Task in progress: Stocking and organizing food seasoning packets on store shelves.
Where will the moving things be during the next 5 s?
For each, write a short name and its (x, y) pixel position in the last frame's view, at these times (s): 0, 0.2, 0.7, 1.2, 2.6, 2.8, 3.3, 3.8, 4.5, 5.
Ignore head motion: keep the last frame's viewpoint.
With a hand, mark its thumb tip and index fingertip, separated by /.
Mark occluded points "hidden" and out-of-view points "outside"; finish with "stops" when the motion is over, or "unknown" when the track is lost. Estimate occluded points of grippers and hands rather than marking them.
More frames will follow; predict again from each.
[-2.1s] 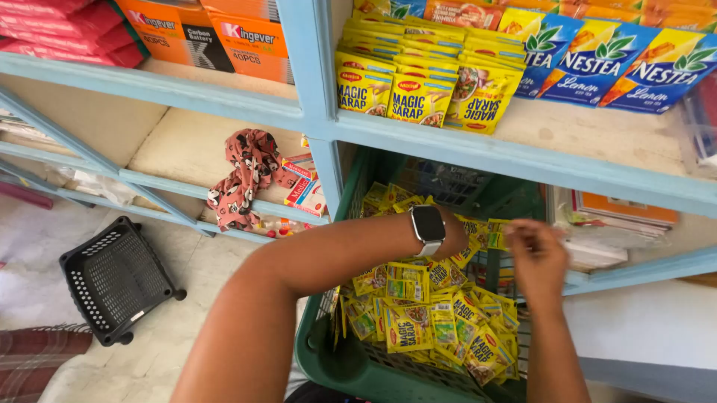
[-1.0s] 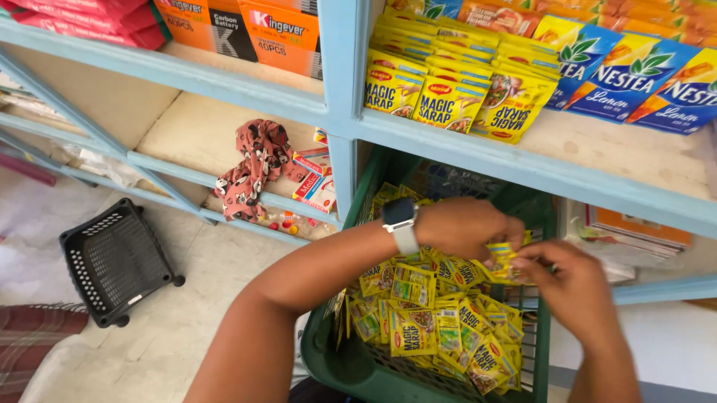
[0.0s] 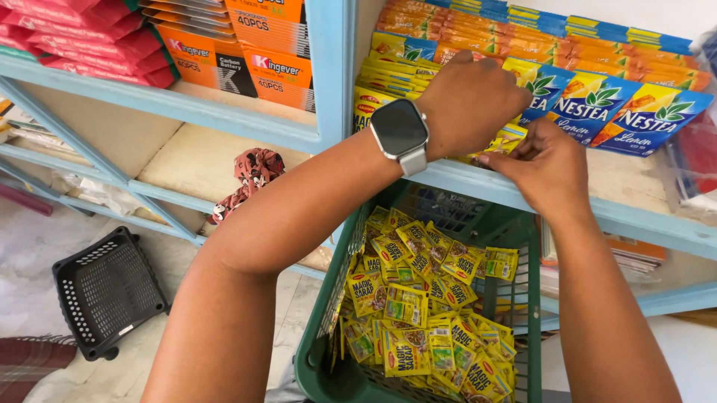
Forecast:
yellow Magic Sarap seasoning packet: (500, 143) (507, 141) (498, 149) (484, 133) stops
yellow Magic Sarap seasoning packet: hidden hidden hidden hidden hidden (439, 279) (470, 270) (527, 150) (502, 152) (483, 157)
left hand: (489, 126)/(502, 111) (502, 121)/(516, 102) (502, 119)/(504, 102) (475, 309)/(486, 289) (441, 276)/(444, 268) (444, 266)/(447, 263) (473, 274)/(478, 259) (532, 119)/(537, 109) (496, 122)/(505, 111) (530, 211)/(539, 203)
right hand: (482, 157)/(514, 155) (479, 158)/(519, 154) (516, 151)/(550, 150) (500, 246)/(514, 238) (446, 284)/(451, 277) (445, 289)/(451, 287) (482, 274)/(481, 268) (550, 159)/(553, 156) (503, 160)/(518, 155) (548, 203)/(559, 206)

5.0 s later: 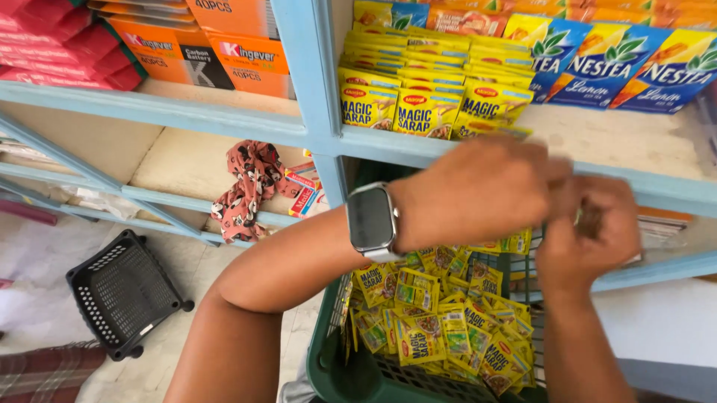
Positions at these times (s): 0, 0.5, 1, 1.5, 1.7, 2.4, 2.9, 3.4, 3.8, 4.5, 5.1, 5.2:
yellow Magic Sarap seasoning packet: hidden hidden hidden hidden (457, 251) (515, 242) (500, 127) (495, 125) (482, 121) stops
yellow Magic Sarap seasoning packet: hidden hidden hidden hidden hidden hidden hidden hidden hidden (461, 261) (525, 245) (539, 269)
left hand: (538, 203)/(548, 192) (432, 263)/(442, 256) (426, 248)/(427, 247) (432, 256)/(436, 252) (435, 246)/(441, 238) (489, 240)/(492, 233) (468, 105)/(467, 99) (473, 103)/(473, 95) (519, 193)/(521, 181) (423, 251)/(419, 252) (503, 251)/(502, 243) (525, 289)/(533, 276)
right hand: (556, 188)/(569, 191) (456, 272)/(452, 261) (447, 270)/(446, 260) (450, 271)/(450, 248) (466, 254)/(466, 248) (516, 248)/(523, 235) (520, 126)/(536, 121) (505, 130)/(535, 109) (546, 182)/(567, 198) (467, 266)/(477, 251) (531, 257)/(537, 245) (542, 274)/(547, 265)

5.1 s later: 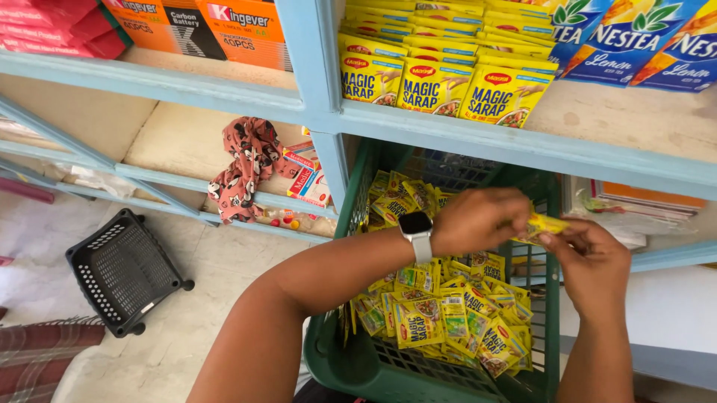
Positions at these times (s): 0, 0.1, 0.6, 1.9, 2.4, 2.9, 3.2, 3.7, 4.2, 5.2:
yellow Magic Sarap seasoning packet: (541, 227) (555, 253) (556, 127) (513, 104) stops
left hand: (518, 235)/(516, 226) (541, 277)/(551, 263) (502, 137)/(537, 121) (493, 168)/(476, 77) (480, 162)/(466, 82) (400, 109)/(400, 40) (398, 101)/(400, 27) (466, 258)/(468, 249) (433, 251)/(454, 215) (487, 234)/(487, 221)
right hand: (545, 239)/(553, 226) (557, 256)/(563, 247) (572, 124)/(574, 119) (659, 2)/(544, 10) (676, 12)/(586, 4) (446, 102)/(450, 68) (448, 106)/(463, 71) (533, 208)/(536, 192) (454, 272)/(465, 247) (508, 235)/(514, 221)

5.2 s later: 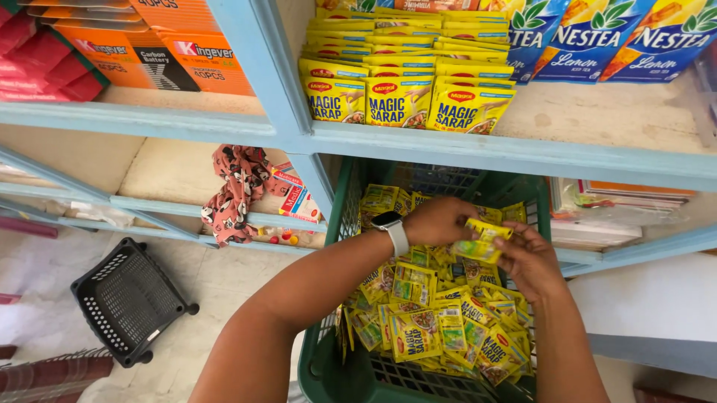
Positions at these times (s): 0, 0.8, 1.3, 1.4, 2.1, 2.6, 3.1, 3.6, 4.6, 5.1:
yellow Magic Sarap seasoning packet: (482, 241) (488, 242) (589, 54) (552, 47) (534, 56) (537, 57) (544, 53) (540, 58) stops
left hand: (476, 242)/(476, 228) (472, 236)/(488, 227) (599, 7)/outside outside outside (561, 6)/outside (564, 4)/outside (615, 304)/(644, 257) (422, 264)/(438, 219) (418, 265)/(431, 237)
right hand: (500, 240)/(504, 225) (503, 251)/(515, 241) (593, 81)/(626, 82) (567, 72)/(589, 75) (525, 93)/(568, 94) (522, 90)/(568, 84) (525, 87)/(572, 90) (714, 112)/(685, 141) (441, 287)/(449, 278) (431, 272)/(450, 270)

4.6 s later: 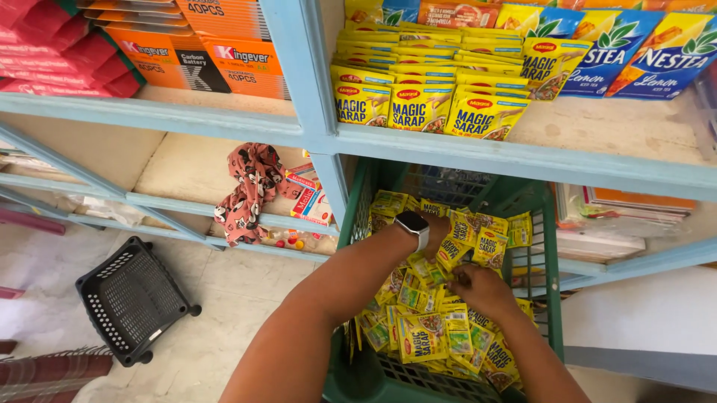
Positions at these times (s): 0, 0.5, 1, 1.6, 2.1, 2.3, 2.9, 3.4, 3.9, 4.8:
yellow Magic Sarap seasoning packet: hidden hidden hidden (618, 135) (557, 75) (563, 71) (562, 73) (558, 68) (554, 63) (554, 63)
left hand: (430, 262)/(447, 219) (426, 263)/(440, 237) (437, 288)/(455, 272) (612, 139)/(641, 114) (549, 61)/(576, 34) (586, 26)/(588, 24) (584, 9)/(587, 7) (621, 85)/(646, 55) (450, 252)/(444, 246) (426, 245)/(425, 239)
right hand: (448, 285)/(456, 276) (440, 268)/(459, 268) (494, 237)/(494, 234) (678, 48)/(688, 38) (583, 92)/(592, 80) (576, 92)/(580, 86) (583, 97)/(578, 82) (641, 64)/(640, 68) (520, 223)/(523, 215) (444, 266)/(444, 252)

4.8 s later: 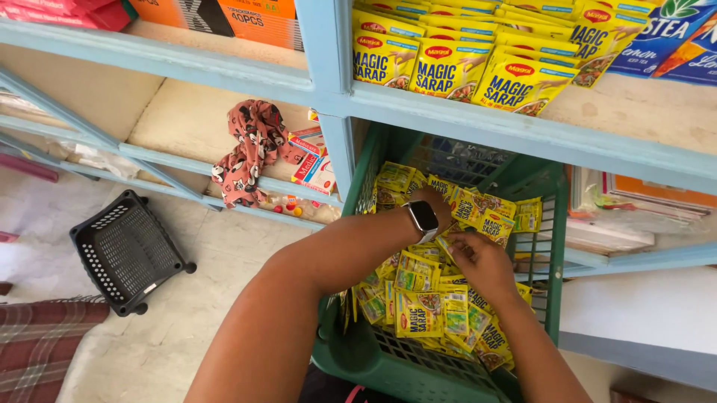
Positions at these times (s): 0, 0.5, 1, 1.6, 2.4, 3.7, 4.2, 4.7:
yellow Magic Sarap seasoning packet: (445, 244) (482, 225) (528, 169) (623, 56) (613, 54) (609, 46) stops
yellow Magic Sarap seasoning packet: hidden hidden hidden hidden hidden hidden (455, 233) (510, 245)
left hand: (431, 227)/(431, 221) (458, 233)/(461, 226) (709, 157)/outside outside outside (439, 217)/(442, 212) (436, 226)/(436, 224) (499, 223)/(520, 228)
right hand: (451, 250)/(452, 236) (475, 242)/(482, 226) (681, 168)/(696, 170) (652, 57)/(672, 44) (627, 75)/(665, 44) (461, 252)/(458, 237) (479, 263)/(463, 245) (577, 224)/(569, 216)

